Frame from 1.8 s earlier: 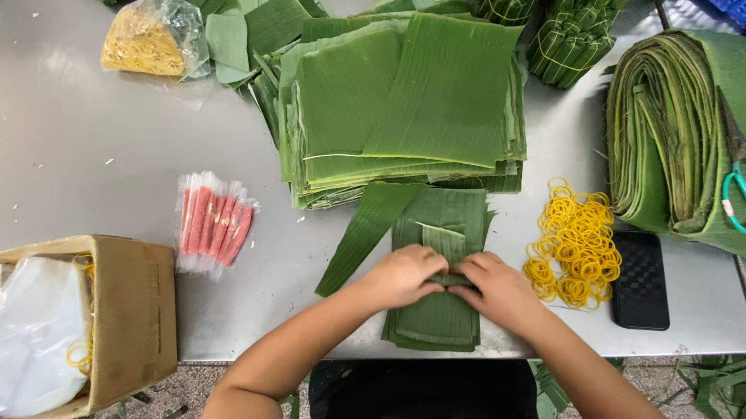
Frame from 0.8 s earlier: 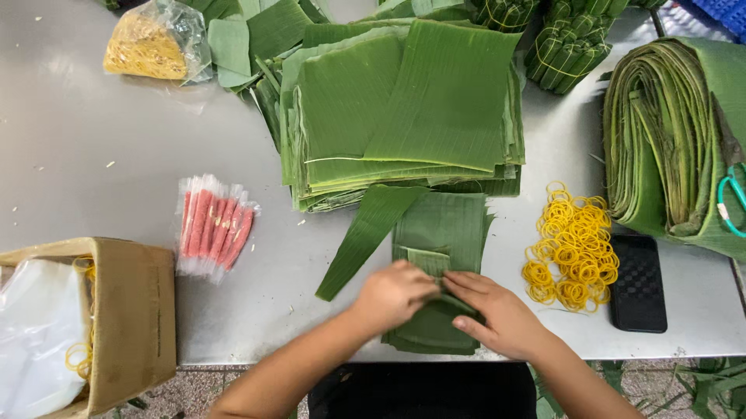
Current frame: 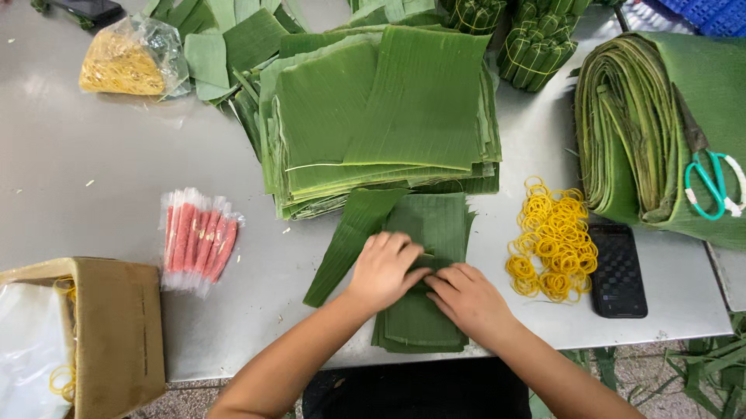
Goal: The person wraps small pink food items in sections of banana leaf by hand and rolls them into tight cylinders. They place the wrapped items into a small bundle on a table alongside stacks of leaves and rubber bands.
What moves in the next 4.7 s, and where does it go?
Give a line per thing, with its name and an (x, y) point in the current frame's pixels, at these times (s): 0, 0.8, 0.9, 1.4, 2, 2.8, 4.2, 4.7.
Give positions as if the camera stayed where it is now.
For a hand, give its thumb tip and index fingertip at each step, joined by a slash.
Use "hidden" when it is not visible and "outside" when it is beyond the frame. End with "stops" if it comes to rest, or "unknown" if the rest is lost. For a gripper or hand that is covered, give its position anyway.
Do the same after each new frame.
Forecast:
banana leaf roll: (429, 270) (427, 260) (428, 255) (421, 235) (417, 223) (409, 279) (421, 283) (435, 292)
left hand: (423, 273)/(416, 255) (419, 270)/(421, 258) (419, 264)/(422, 252) (419, 240)/(417, 229) (413, 238)/(409, 213) (408, 286)/(404, 227) (411, 323)/(415, 250) (428, 332)/(430, 249)
right hand: (434, 303)/(429, 280) (434, 277)/(436, 261) (433, 277)/(433, 260) (429, 255)/(426, 232) (426, 240)/(423, 211) (419, 317)/(409, 253) (432, 244)/(412, 248) (441, 255)/(429, 255)

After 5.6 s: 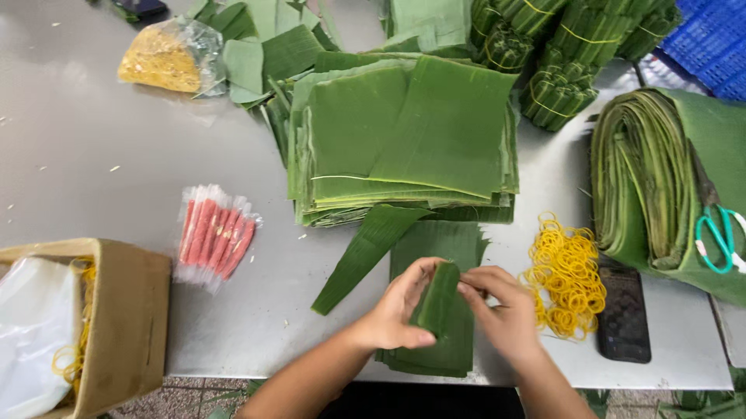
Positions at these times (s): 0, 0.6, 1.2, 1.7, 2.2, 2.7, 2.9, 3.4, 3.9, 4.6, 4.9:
banana leaf roll: (436, 300) (409, 264) (400, 300) (406, 293) (296, 278) stops
tapered banana leaf strip: (364, 251) (364, 251) (364, 251) (364, 251) (369, 242) (323, 283) (297, 238) (305, 211) (300, 223) (293, 240) hidden
broad banana leaf sheet: (448, 128) (448, 128) (448, 128) (448, 128) (448, 128) (448, 128) (449, 127) (383, 215) (212, 241) (383, 239) (271, 231)
yellow rubber band: (459, 279) (407, 271) (428, 275) (411, 295) hidden hidden hidden hidden hidden hidden hidden
left hand: (430, 338)/(446, 265) (408, 301)/(403, 237) (432, 314)/(388, 282) (417, 345)/(406, 249) (303, 311)/(286, 247) (335, 274)/(347, 251) (325, 253)/(334, 231) (360, 235)/(379, 231) (226, 221)/(233, 211) (373, 255)/(376, 237) (323, 252)/(333, 252)
right hand: (467, 291)/(466, 281) (421, 307)/(429, 306) (425, 282)/(418, 247) (422, 298)/(405, 272) (341, 312)/(330, 273) (362, 343)/(351, 341) (412, 198)/(417, 169) (417, 285)/(385, 271) (548, 198)/(555, 173) (417, 267)/(422, 232) (479, 219)/(472, 215)

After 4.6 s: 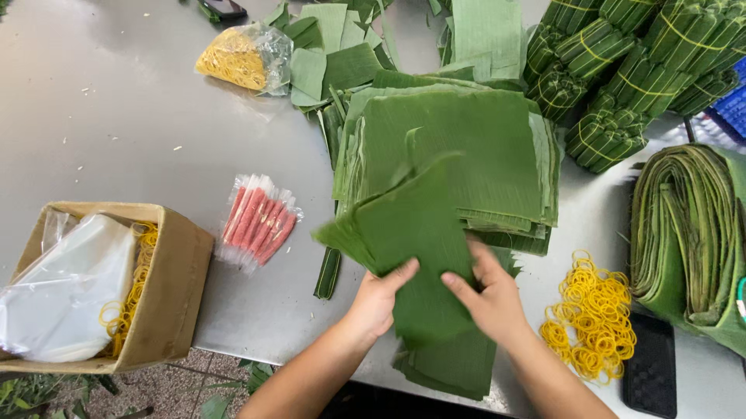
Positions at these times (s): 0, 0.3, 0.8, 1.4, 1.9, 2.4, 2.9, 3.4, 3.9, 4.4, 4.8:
broad banana leaf sheet: (417, 250) (316, 226) (402, 206) (334, 188) (355, 231) (421, 292) (439, 319) (461, 323) (438, 249) (390, 220) (475, 368)
left hand: (409, 262)/(412, 246) (362, 252)/(370, 254) (393, 222)/(387, 203) (343, 197)/(353, 186) (370, 228)/(370, 208) (396, 287)/(408, 262) (424, 273)/(455, 286) (464, 347)/(456, 335) (417, 235)/(435, 223) (375, 207)/(398, 199) (484, 371)/(475, 357)
right hand: (451, 280)/(457, 247) (516, 242)/(509, 238) (447, 268)/(456, 256) (540, 280)/(553, 259) (498, 183)/(497, 184) (447, 290)/(434, 230) (446, 366)/(435, 309) (468, 319)/(480, 319) (460, 309)/(454, 309) (545, 337)/(544, 347) (529, 371)/(532, 360)

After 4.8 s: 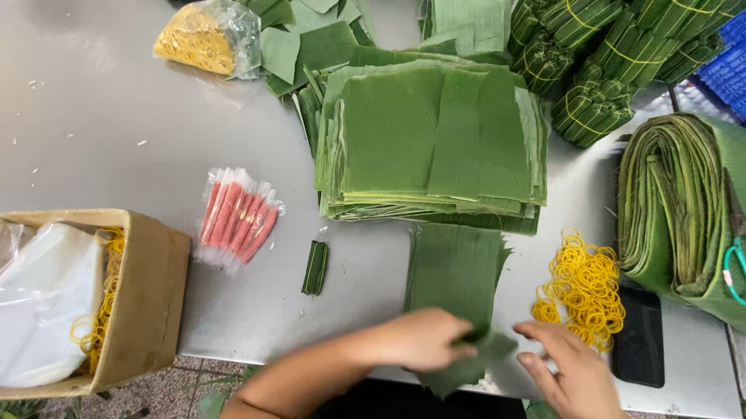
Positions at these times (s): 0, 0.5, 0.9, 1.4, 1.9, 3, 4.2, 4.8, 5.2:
broad banana leaf sheet: (466, 355) (440, 326) (449, 281) (450, 277) (454, 278) (454, 286) (454, 286) (454, 286) (449, 276)
pink food stick in clear plastic: hidden (256, 234) (260, 221) (274, 231) (297, 228) (454, 305) stops
left hand: (475, 357)/(466, 342) (415, 337)/(414, 316) (263, 222)/(257, 214) (276, 251)/(261, 239) (303, 249)/(301, 240) (431, 295)/(432, 294) (436, 303)/(440, 299) (444, 304)/(434, 300) (452, 309)/(451, 295)
right hand: (520, 354)/(522, 342) (463, 321)/(455, 304) (442, 329)/(427, 303) (442, 330)/(428, 302) (431, 341)/(434, 302) (479, 322)/(466, 318) (477, 317)/(468, 311) (471, 312)/(477, 307) (461, 315)/(459, 301)

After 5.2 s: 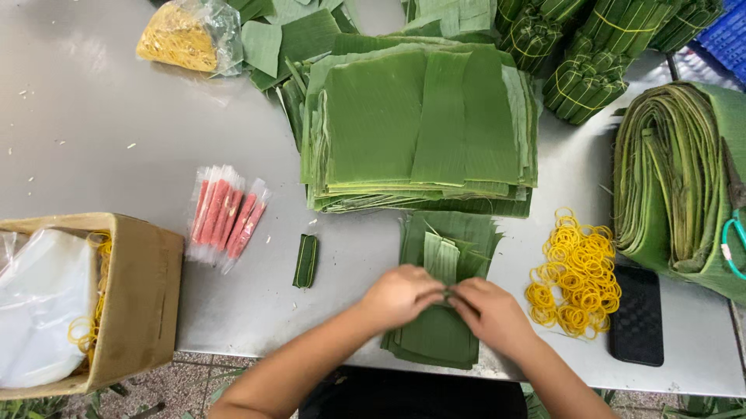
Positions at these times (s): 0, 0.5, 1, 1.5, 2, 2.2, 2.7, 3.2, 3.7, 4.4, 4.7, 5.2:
banana leaf wrapper: (441, 289) (441, 289) (441, 289) (448, 301) (449, 274) (446, 279) (443, 269) (440, 248) (442, 241) (437, 256) (441, 261) (414, 246)
broad banana leaf sheet: (441, 265) (440, 255) (432, 278) (433, 275) hidden hidden hidden hidden hidden hidden hidden hidden
left hand: (443, 299)/(441, 284) (440, 281)/(436, 271) (424, 362)/(426, 341) (429, 362)/(440, 325) (443, 280)/(436, 273) (443, 283)/(433, 270) (440, 275)/(437, 264) (438, 251)/(437, 241) (435, 256)/(433, 226) (413, 243)/(425, 240) (417, 249)/(428, 245) (392, 238)/(405, 236)
right hand: (452, 304)/(450, 290) (453, 287)/(453, 274) (447, 315)/(443, 293) (458, 376)/(439, 294) (461, 290)/(469, 263) (449, 312)/(451, 287) (445, 291)/(446, 272) (444, 267)/(447, 249) (448, 257)/(449, 232) (460, 296)/(452, 288) (452, 293)/(449, 306) (481, 296)/(474, 296)

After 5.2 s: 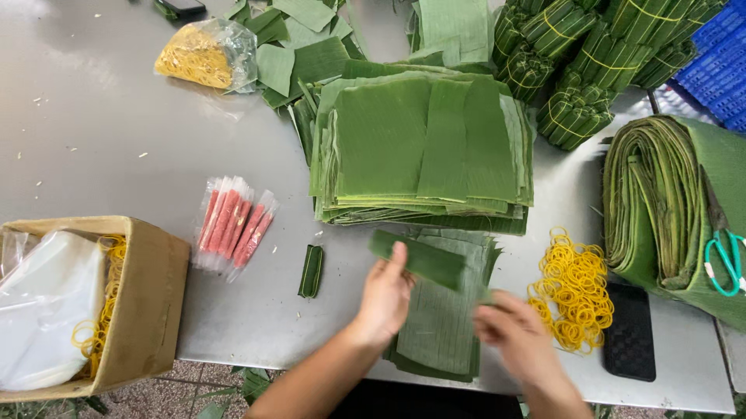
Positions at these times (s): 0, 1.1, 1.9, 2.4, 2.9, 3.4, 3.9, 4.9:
banana leaf wrapper: (418, 260) (453, 313) (454, 328) (467, 336) (458, 342) (468, 320) (433, 297) (436, 320)
yellow rubber band: hidden hidden hidden hidden (589, 290) (487, 309) (436, 304) (436, 319)
left hand: (400, 250)/(412, 248) (440, 350)/(443, 273) (454, 346)/(466, 310) (443, 368)/(477, 309) (452, 379)/(456, 303) (465, 366)/(468, 285) (441, 339)/(427, 263) (437, 352)/(427, 276)
right hand: (485, 308)/(477, 308) (454, 349)/(457, 291) (452, 352)/(448, 329) (484, 321)/(478, 314) (586, 293)/(595, 293) (506, 318)/(503, 305) (453, 355)/(454, 355) (446, 346)/(421, 311)

